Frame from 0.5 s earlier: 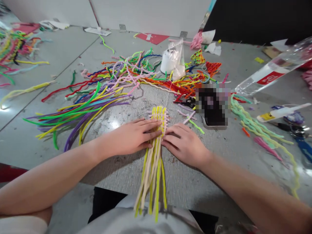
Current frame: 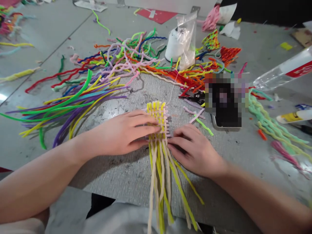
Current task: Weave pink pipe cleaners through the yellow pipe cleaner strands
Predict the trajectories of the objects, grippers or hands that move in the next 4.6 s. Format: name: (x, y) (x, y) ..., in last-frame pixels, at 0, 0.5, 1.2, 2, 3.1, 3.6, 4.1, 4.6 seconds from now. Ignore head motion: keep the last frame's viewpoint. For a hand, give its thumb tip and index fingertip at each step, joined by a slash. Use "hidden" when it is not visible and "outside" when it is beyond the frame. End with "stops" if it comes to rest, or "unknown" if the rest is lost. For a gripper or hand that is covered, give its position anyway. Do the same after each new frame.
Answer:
yellow and cream pipe cleaner weave: (158, 140) (160, 140) (162, 141) (162, 141) (163, 141) (165, 143) (171, 145) (172, 146)
left hand: (148, 140)/(160, 134) (152, 144)/(153, 146) (150, 153)/(149, 151) (147, 166)/(146, 170) (147, 149)/(153, 154) (145, 159)/(153, 163) (158, 160)/(157, 168) (163, 160)/(167, 164)
right hand: (169, 142)/(168, 146) (164, 159)/(156, 153) (164, 160)/(156, 153) (165, 155)/(159, 149) (163, 154)/(159, 146) (163, 152)/(163, 154) (166, 159)/(166, 161) (169, 163)/(171, 164)

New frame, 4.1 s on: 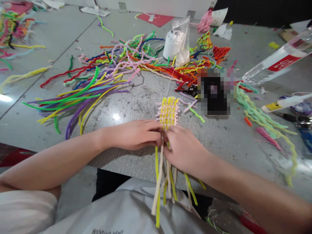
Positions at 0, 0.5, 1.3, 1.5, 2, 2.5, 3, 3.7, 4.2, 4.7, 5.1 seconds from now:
left hand: (156, 140)/(155, 147) (160, 140)/(163, 144) (165, 138)/(163, 133) (167, 138)/(162, 135) (164, 136)/(162, 135) (163, 136)/(164, 136) (162, 137)/(164, 134) (162, 138)/(163, 134) (159, 136)/(160, 135) (160, 136)/(162, 133) (164, 137)/(161, 133)
right hand: (163, 143)/(163, 145) (166, 145)/(167, 145) (167, 146)/(167, 145) (169, 145)/(168, 145) (165, 144)/(166, 136) (166, 153)/(171, 143) (163, 161)/(167, 148) (167, 148)/(166, 153) (165, 146)/(165, 148) (166, 142)/(162, 146) (163, 146)/(161, 141)

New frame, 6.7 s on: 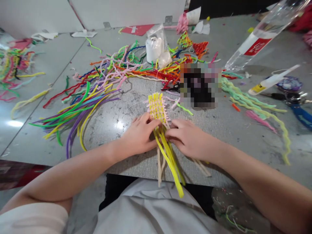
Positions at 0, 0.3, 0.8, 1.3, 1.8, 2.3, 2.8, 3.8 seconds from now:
left hand: (162, 139)/(159, 128) (166, 142)/(166, 129) (165, 140)/(164, 135) (164, 141)/(164, 133) (163, 139)/(164, 133) (164, 138)/(163, 134) (166, 138)/(165, 129) (167, 137)/(163, 130)
right hand: (172, 137)/(166, 142) (171, 140)/(166, 146) (169, 136)/(168, 141) (172, 140)/(166, 142) (167, 136)/(165, 142) (175, 136)/(173, 137) (172, 142)/(173, 144) (167, 142)/(173, 138)

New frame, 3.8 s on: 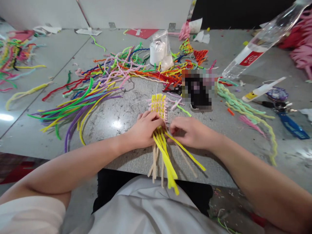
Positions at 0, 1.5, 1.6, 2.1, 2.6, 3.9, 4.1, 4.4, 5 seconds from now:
left hand: (166, 137)/(163, 130) (161, 137)/(164, 123) (163, 137)/(164, 124) (165, 135)/(163, 124) (165, 136)/(163, 124) (162, 133)/(162, 122) (161, 134)/(161, 123) (161, 134)/(161, 123) (164, 135)/(163, 123)
right hand: (166, 141)/(172, 138) (169, 138)/(167, 141) (170, 132)/(169, 135) (167, 128)/(169, 133) (169, 126)/(167, 130) (163, 125)/(163, 127) (163, 125)/(163, 127) (162, 124)/(164, 127) (166, 125)/(167, 128)

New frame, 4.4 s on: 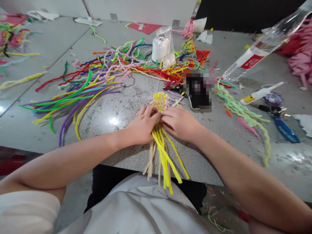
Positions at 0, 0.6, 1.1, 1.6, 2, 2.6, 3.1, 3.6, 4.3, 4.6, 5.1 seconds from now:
yellow and cream pipe cleaner weave: (158, 125) (158, 124) (157, 125) (157, 126) (155, 125) (153, 124) (156, 122) (156, 119) (159, 115) stops
short pink pipe cleaner: (178, 101) (178, 101) (175, 104) (173, 108) (167, 136) (158, 134) (155, 130) (154, 127) (156, 125) stops
left hand: (160, 131)/(160, 121) (162, 133)/(162, 120) (163, 132)/(165, 129) (166, 131)/(161, 128) (162, 132)/(158, 126) (159, 134)/(156, 126) (156, 133)/(153, 123) (152, 129)/(146, 130) (151, 125)/(153, 127) stops
right hand: (161, 122)/(162, 125) (165, 122)/(166, 126) (180, 107)/(173, 105) (176, 108)/(171, 110) (168, 134)/(169, 138) (161, 134)/(164, 136) (160, 137)/(172, 136) (162, 131)/(173, 135) (163, 129)/(168, 130) (165, 127)/(167, 129) (165, 128)/(164, 131)

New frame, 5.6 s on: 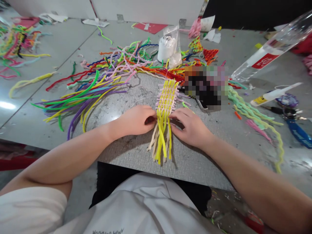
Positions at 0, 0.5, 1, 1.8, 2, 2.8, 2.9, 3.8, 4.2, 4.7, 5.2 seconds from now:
yellow and cream pipe cleaner weave: (164, 112) (164, 111) (163, 112) (163, 112) (163, 112) (162, 112) (162, 112) (163, 119) (163, 118) (163, 116) (163, 115)
short pink pipe cleaner: (163, 123) (164, 122) (165, 122) (163, 120) (163, 120) (161, 120) (161, 120) (164, 129) (162, 129) (162, 120) (163, 115)
left hand: (152, 122)/(153, 124) (157, 120)/(158, 117) (152, 119)/(153, 118) (157, 121)/(151, 121) (156, 122)/(152, 121) (155, 122)/(155, 112) (155, 123)/(155, 114) (158, 136)/(163, 123) (154, 130)/(156, 123) (154, 124)/(157, 122) (154, 118)/(155, 118)
right hand: (171, 124)/(168, 122) (169, 124)/(164, 118) (173, 124)/(175, 126) (169, 123)/(172, 127) (169, 123)/(172, 127) (168, 124)/(172, 128) (168, 124)/(171, 127) (169, 129)/(173, 133) (169, 129)/(173, 133) (168, 125)/(169, 125) (167, 119)/(166, 119)

